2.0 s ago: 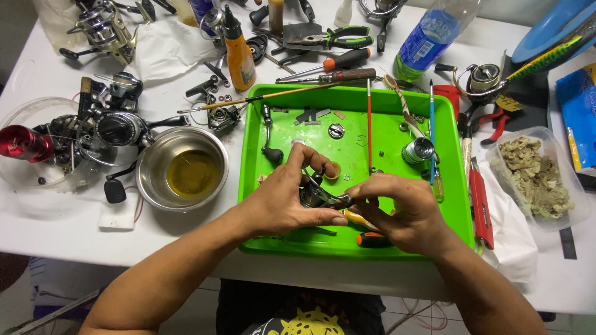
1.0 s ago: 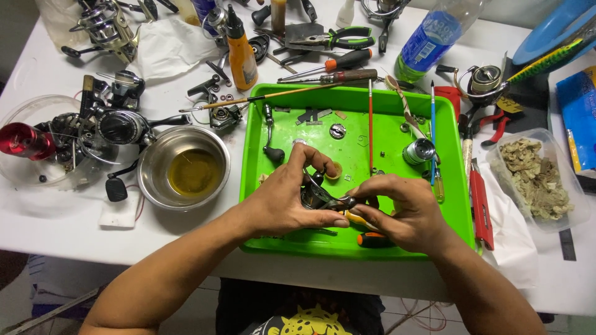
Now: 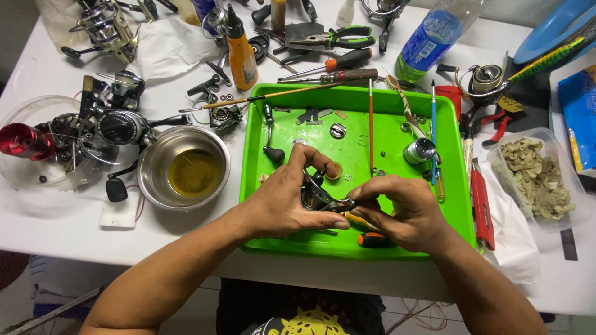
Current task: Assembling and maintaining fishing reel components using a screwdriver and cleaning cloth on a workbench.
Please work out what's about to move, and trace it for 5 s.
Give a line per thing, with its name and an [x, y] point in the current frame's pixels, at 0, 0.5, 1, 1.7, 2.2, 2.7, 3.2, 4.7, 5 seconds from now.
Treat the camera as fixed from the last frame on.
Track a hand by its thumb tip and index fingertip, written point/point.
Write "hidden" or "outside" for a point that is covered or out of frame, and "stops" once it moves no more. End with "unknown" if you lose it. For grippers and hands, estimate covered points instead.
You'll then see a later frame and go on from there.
left hand: [344, 225]/[320, 169] [345, 225]/[323, 167] [346, 222]/[320, 166] [346, 222]/[319, 164] [345, 208]/[330, 172] [335, 207]/[339, 195] [339, 211]/[331, 201] [338, 212]/[335, 208] [336, 216]/[334, 211]
right hand: [354, 208]/[353, 194] [354, 209]/[354, 196] [354, 208]/[358, 200] [354, 208]/[357, 199] [353, 207]/[354, 197] [347, 206]/[346, 199] [348, 212]/[345, 204] [352, 219]/[352, 209] [352, 219]/[351, 209]

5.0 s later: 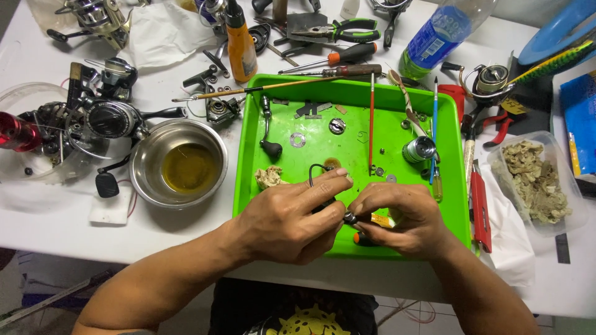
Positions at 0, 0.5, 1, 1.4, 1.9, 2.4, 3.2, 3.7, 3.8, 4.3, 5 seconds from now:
black reel rotor with wire bail: [328, 202] [331, 208] [330, 208] [330, 212] [331, 210] [332, 213] [334, 210] [337, 202] [337, 201] [337, 196] [295, 150]
left hand: [338, 221]/[336, 215] [338, 217]/[338, 214] [337, 212]/[331, 213] [338, 215]/[334, 215] [335, 213]/[333, 214] [337, 224]/[338, 214] [339, 221]/[345, 207] [344, 209]/[348, 194] [344, 208]/[347, 194] [347, 210]/[358, 187] [312, 173]/[278, 96]
right hand: [354, 223]/[354, 214] [353, 220]/[357, 211] [351, 216]/[348, 206] [349, 221]/[351, 211] [348, 217]/[346, 207] [352, 219]/[349, 210] [356, 214]/[357, 204] [360, 204]/[361, 189] [361, 204]/[360, 189] [362, 202]/[367, 188] [360, 172]/[357, 176]

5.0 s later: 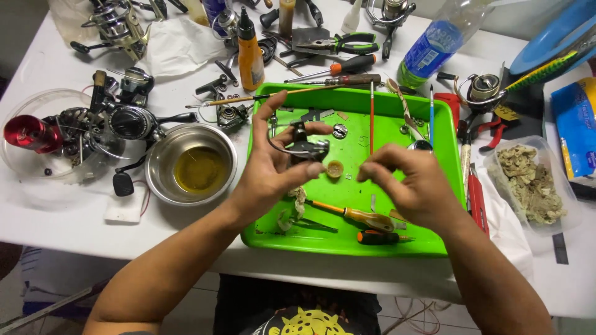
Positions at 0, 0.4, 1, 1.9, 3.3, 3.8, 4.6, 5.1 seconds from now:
black reel rotor with wire bail: [303, 147] [296, 140] [301, 148] [306, 163] [300, 148] stops
yellow screwdriver with orange shaft: [356, 215] [342, 211] [381, 183] [387, 198] [396, 165] [396, 165] [396, 164] [397, 160]
left hand: [318, 168]/[286, 98] [299, 151]/[293, 105] [312, 157]/[312, 121] [329, 184]/[315, 131] [317, 160]/[305, 127] [319, 165]/[308, 130] [327, 172]/[308, 131] [325, 166]/[306, 128]
right hand: [363, 169]/[360, 174] [350, 221]/[359, 213] [389, 192]/[376, 178] [395, 200]/[370, 205] [433, 169]/[430, 143] [452, 146]/[415, 153] [462, 147]/[416, 152] [453, 152]/[422, 140]

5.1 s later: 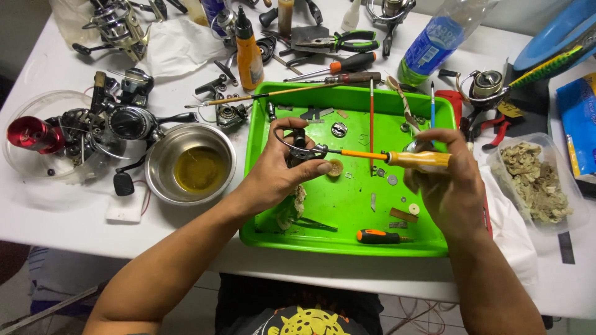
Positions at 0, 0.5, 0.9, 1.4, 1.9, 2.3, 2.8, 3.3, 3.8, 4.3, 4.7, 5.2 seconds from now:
right hand: [453, 150]/[423, 138] [434, 175]/[439, 131] [466, 146]/[413, 143] [470, 150]/[418, 136] [441, 168]/[439, 124] [453, 142]/[414, 137] [457, 143]/[423, 126] [433, 162]/[432, 124] [435, 167]/[443, 122] [437, 155]/[430, 134] [449, 160]/[428, 132] [419, 171]/[419, 138]

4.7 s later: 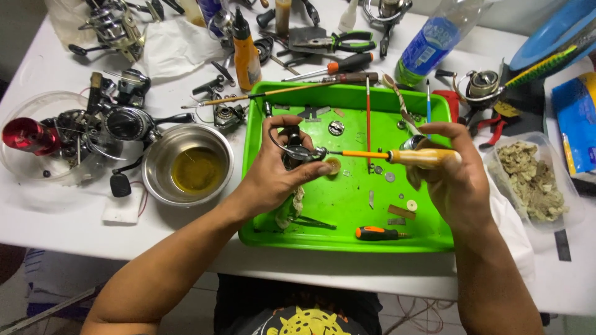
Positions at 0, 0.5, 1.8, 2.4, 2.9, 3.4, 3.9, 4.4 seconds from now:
black reel rotor with wire bail: [297, 149] [296, 146] [275, 128] [299, 156] [302, 160] [286, 140] [253, 117] [244, 111]
yellow screwdriver with orange shaft: [393, 156] [392, 155] [365, 201] [335, 197] stops
left hand: [325, 168]/[299, 126] [322, 163]/[298, 124] [295, 143]/[278, 107] [323, 176]/[300, 120] [328, 180]/[305, 124] [310, 157]/[287, 112] [280, 132]/[257, 90] [271, 127]/[248, 85]
right hand: [447, 158]/[425, 131] [417, 169]/[417, 137] [390, 220]/[384, 200] [343, 163]/[331, 160] [339, 172]/[332, 164] [334, 188]/[336, 181] [341, 199]/[337, 190] [349, 185]/[342, 174]

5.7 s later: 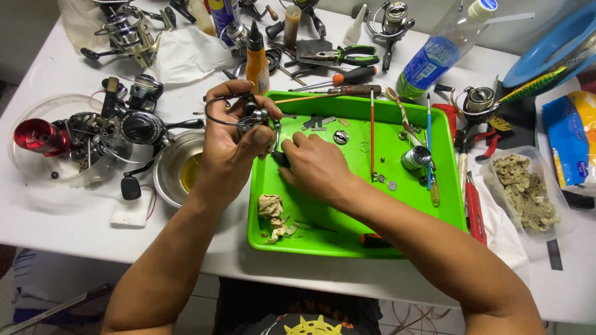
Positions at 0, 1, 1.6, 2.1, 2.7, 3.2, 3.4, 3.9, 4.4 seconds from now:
black reel rotor with wire bail: [246, 116] [243, 114] [271, 131] [280, 130] [270, 127] stops
reel crank handle with black knob: [280, 157] [297, 121] hidden hidden hidden hidden hidden hidden hidden
left hand: [266, 128]/[246, 88] [259, 126]/[242, 92] [296, 143]/[272, 103] [306, 142]/[277, 106] [298, 140]/[268, 98] stops
right hand: [282, 169]/[289, 153] [302, 136]/[310, 121] [342, 147]/[342, 136] [403, 137]/[394, 134] [334, 117]/[330, 113] [345, 120]/[346, 121] [341, 117]/[335, 119] [344, 117]/[334, 119] [389, 175]/[387, 170]

